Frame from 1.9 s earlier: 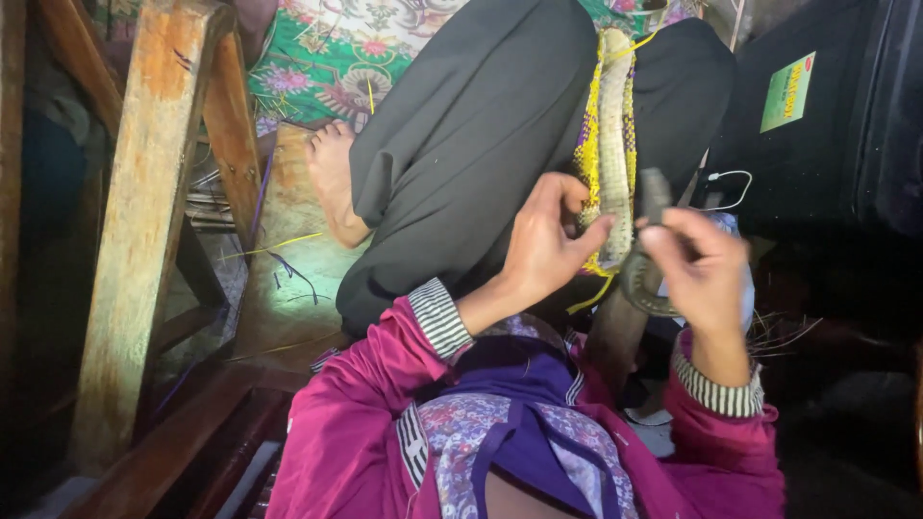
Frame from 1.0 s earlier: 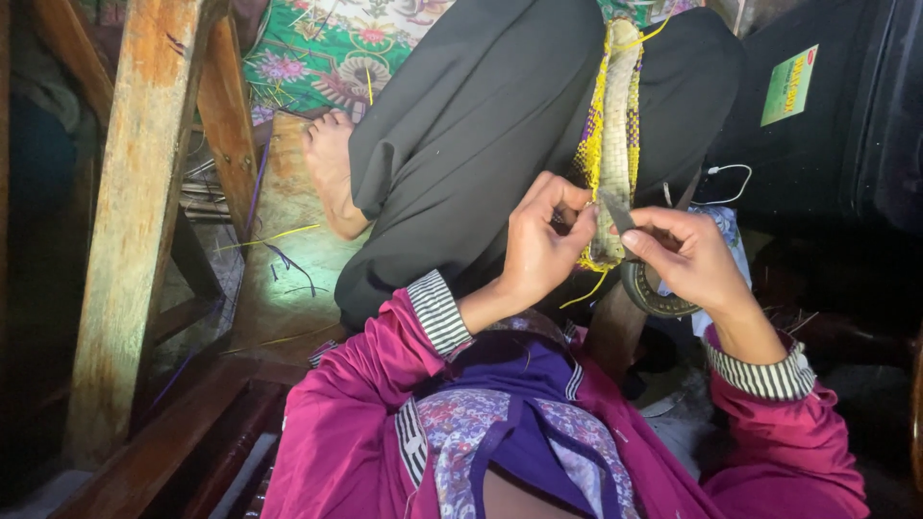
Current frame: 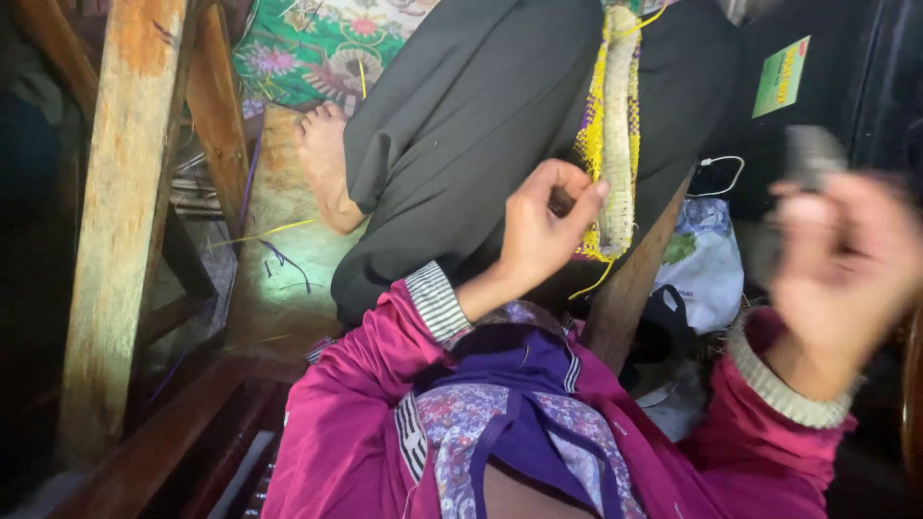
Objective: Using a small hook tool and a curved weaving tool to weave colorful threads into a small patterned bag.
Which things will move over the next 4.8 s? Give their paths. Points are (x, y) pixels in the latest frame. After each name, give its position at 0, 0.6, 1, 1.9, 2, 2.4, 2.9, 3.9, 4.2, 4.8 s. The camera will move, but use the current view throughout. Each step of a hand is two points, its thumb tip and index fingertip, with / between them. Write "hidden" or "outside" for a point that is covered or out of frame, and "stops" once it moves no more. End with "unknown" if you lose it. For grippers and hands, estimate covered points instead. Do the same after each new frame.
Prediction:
curved dark weaving tool with metal blade: (810, 180) (656, 205) (658, 206) (658, 205) (647, 216) (640, 225) (747, 226) (671, 277) (677, 260) (659, 224)
left hand: (599, 190)/(586, 197) (585, 185)/(588, 192) (589, 200)/(592, 197) (584, 192)/(577, 196) (588, 192)/(580, 193) (589, 208)/(588, 214) (619, 253)/(637, 204) stops
right hand: (801, 199)/(818, 178) (617, 205)/(622, 192) (615, 200)/(607, 191) (644, 222)/(649, 176) (649, 226)/(630, 189) (638, 225)/(630, 191) (728, 224)/(761, 199) (696, 212)/(674, 230) (652, 219)/(653, 231) (652, 213)/(658, 214)

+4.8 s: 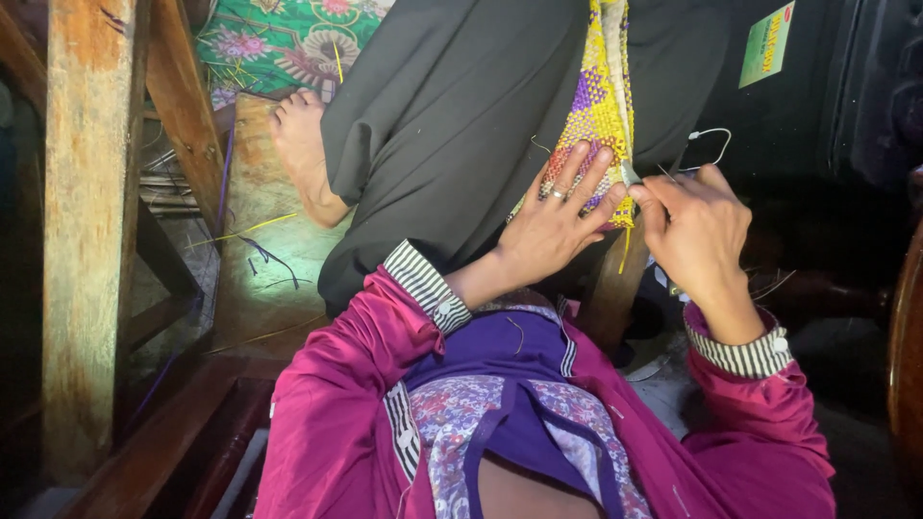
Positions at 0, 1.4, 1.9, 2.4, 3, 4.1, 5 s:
yellow and purple woven bag: (598, 118) (601, 121) (604, 121) (602, 122) (601, 121) (606, 122) (582, 165)
curved dark weaving tool with metal blade: (643, 202) (653, 205) (673, 238) (646, 263) (653, 264) (645, 270) (632, 266)
left hand: (606, 227)/(625, 181) (600, 238)/(622, 185) (599, 235)/(627, 192) (596, 237)/(625, 190) (593, 236)/(623, 192) (593, 180)/(601, 158) (589, 150)/(599, 161)
right hand: (636, 191)/(643, 192) (653, 185)/(654, 189) (641, 187)/(644, 197) (645, 180)/(650, 217) (649, 182)/(635, 230) (651, 195)/(632, 224) (628, 192)/(620, 224)

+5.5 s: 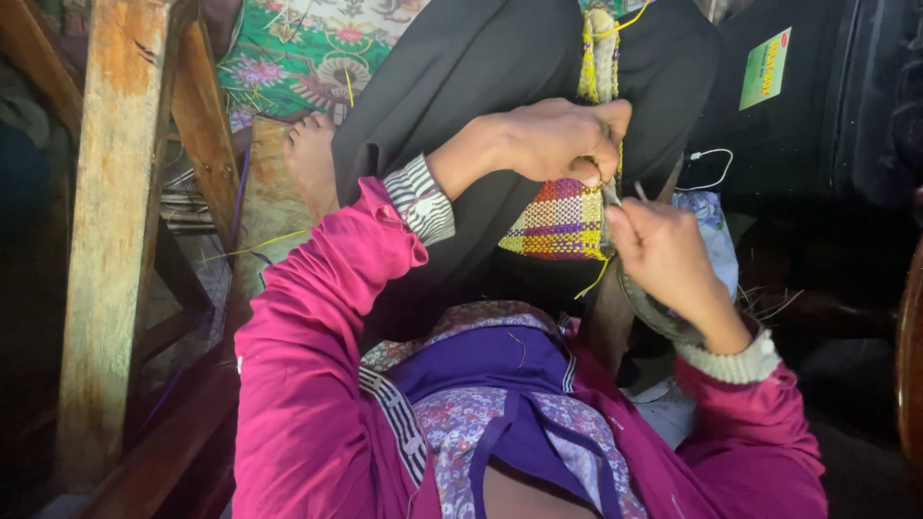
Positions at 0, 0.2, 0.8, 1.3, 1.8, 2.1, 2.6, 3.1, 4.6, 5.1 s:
yellow and purple woven bag: (580, 185) (577, 184) (579, 184) (580, 189) (578, 189) (577, 189) (578, 187) (581, 182) (590, 145) (595, 136)
curved dark weaving tool with metal blade: (629, 280) (615, 279) (632, 287) (626, 286) (625, 285) (625, 285) (616, 286) (635, 257) hidden (662, 184)
small thin metal hook tool: (640, 192) (643, 187) (652, 195) (634, 198) (630, 196) (630, 198) (647, 194) (727, 170) hidden (678, 129)
left hand: (583, 177)/(588, 181) (574, 172)/(598, 165) (575, 168)/(598, 173) (584, 181)/(592, 181) (584, 176)/(599, 176) (584, 174)/(597, 177) (584, 176)/(597, 173) (578, 181)/(632, 148) (573, 197)/(576, 189) (606, 224)/(591, 166)
right hand: (614, 216)/(629, 232) (613, 212)/(611, 230) (630, 216)/(611, 246) (623, 214)/(609, 240) (622, 210)/(612, 238) (621, 211)/(611, 239) (616, 211)/(605, 242) (675, 191)/(662, 186) (612, 179)/(610, 171) (635, 183)/(624, 180)

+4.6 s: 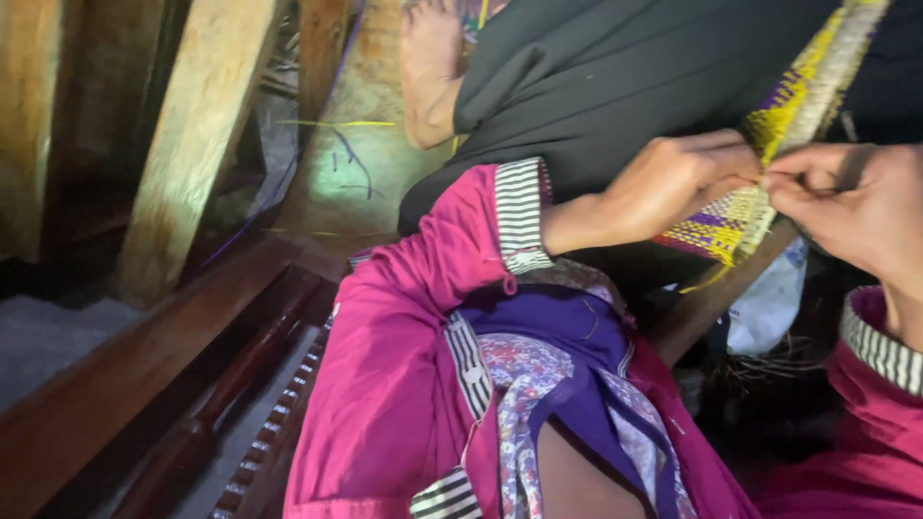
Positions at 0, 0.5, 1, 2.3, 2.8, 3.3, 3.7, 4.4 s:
yellow and purple woven bag: (779, 137) (795, 128) (770, 138) (789, 127) (780, 134) stops
curved dark weaving tool with metal blade: hidden (830, 207) hidden (863, 211) (819, 222) outside (811, 229) (815, 209)
small thin metal hook tool: hidden (883, 152) (830, 173) (882, 141) (841, 150) outside (861, 170) (858, 146)
left hand: (741, 189)/(751, 180) (756, 230)/(775, 161) (734, 224)/(739, 164) (744, 194)/(753, 183) (756, 197)/(760, 188) (761, 194)/(776, 166) (740, 183)/(738, 175) (742, 184)/(738, 169)
right hand: (775, 185)/(776, 175) (796, 197)/(785, 190) (780, 194)/(788, 207) (797, 205)/(788, 185) (777, 206)/(769, 200) (913, 239)/(886, 230) (776, 195)/(765, 185) (780, 171)/(770, 178)

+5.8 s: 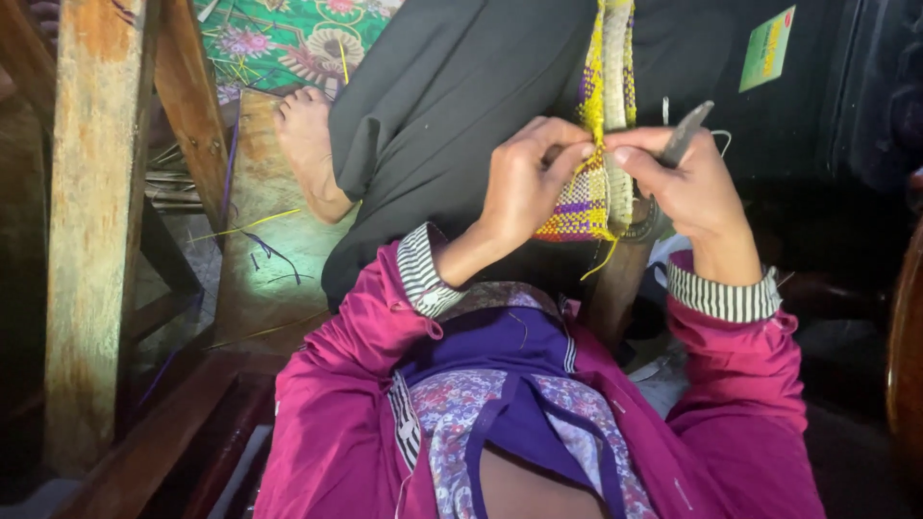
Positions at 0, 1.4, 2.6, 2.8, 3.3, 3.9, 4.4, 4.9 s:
curved dark weaving tool with metal blade: (663, 166) (642, 173) (635, 226) (645, 235) (675, 203) (666, 168) (718, 193) (661, 183)
small thin metal hook tool: (665, 111) hidden (687, 131) (689, 152) (680, 122) (681, 125) (796, 109) (691, 119)
left hand: (591, 149)/(587, 144) (564, 133)/(567, 139) (596, 154)/(589, 154) (601, 154)/(595, 156) (617, 150)/(612, 143) (622, 152)/(611, 143) (625, 147)/(612, 125) (599, 157)/(604, 138)
right hand: (618, 153)/(608, 139) (597, 173)/(574, 142) (631, 218)/(631, 198) (633, 186)/(627, 200) (653, 166)/(647, 155) (654, 168)/(649, 157) (713, 150)/(706, 140) (634, 166)/(631, 142)

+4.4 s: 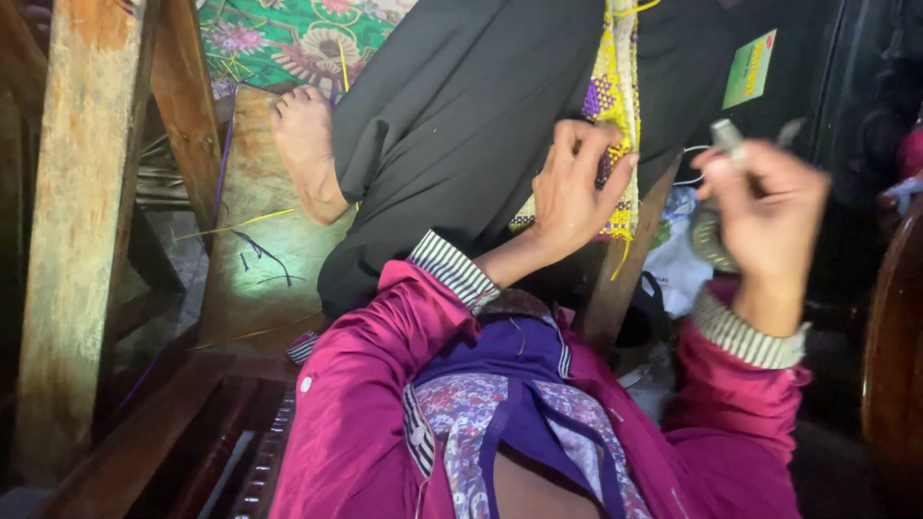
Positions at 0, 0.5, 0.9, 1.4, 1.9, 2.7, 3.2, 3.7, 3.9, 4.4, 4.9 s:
curved dark weaving tool with metal blade: (712, 209) (658, 197) (659, 180) (689, 197) (655, 190) (655, 235) (653, 234) (647, 234) (646, 222) (729, 200) (647, 231)
small thin metal hook tool: (787, 134) (689, 138) (685, 144) (783, 177) (683, 155) (714, 166) (710, 158) (707, 163) (715, 169) (851, 175) (709, 169)
left hand: (628, 160)/(617, 139) (602, 168)/(608, 151) (605, 171)/(610, 163) (625, 184)/(629, 139) (631, 198)/(625, 140) (637, 193)/(633, 137) (637, 194)/(632, 136) (635, 193)/(631, 137) (636, 192)/(625, 131) (637, 194)/(619, 129) (636, 201)/(614, 133)
right hand: (710, 168)/(704, 158) (633, 180)/(632, 156) (631, 177)/(624, 152) (706, 181)/(706, 171) (653, 178)/(643, 178) (650, 189)/(650, 189) (648, 183)/(645, 190) (650, 184)/(643, 191) (647, 178)/(642, 183) (765, 164)/(759, 178) (646, 184)/(639, 189)

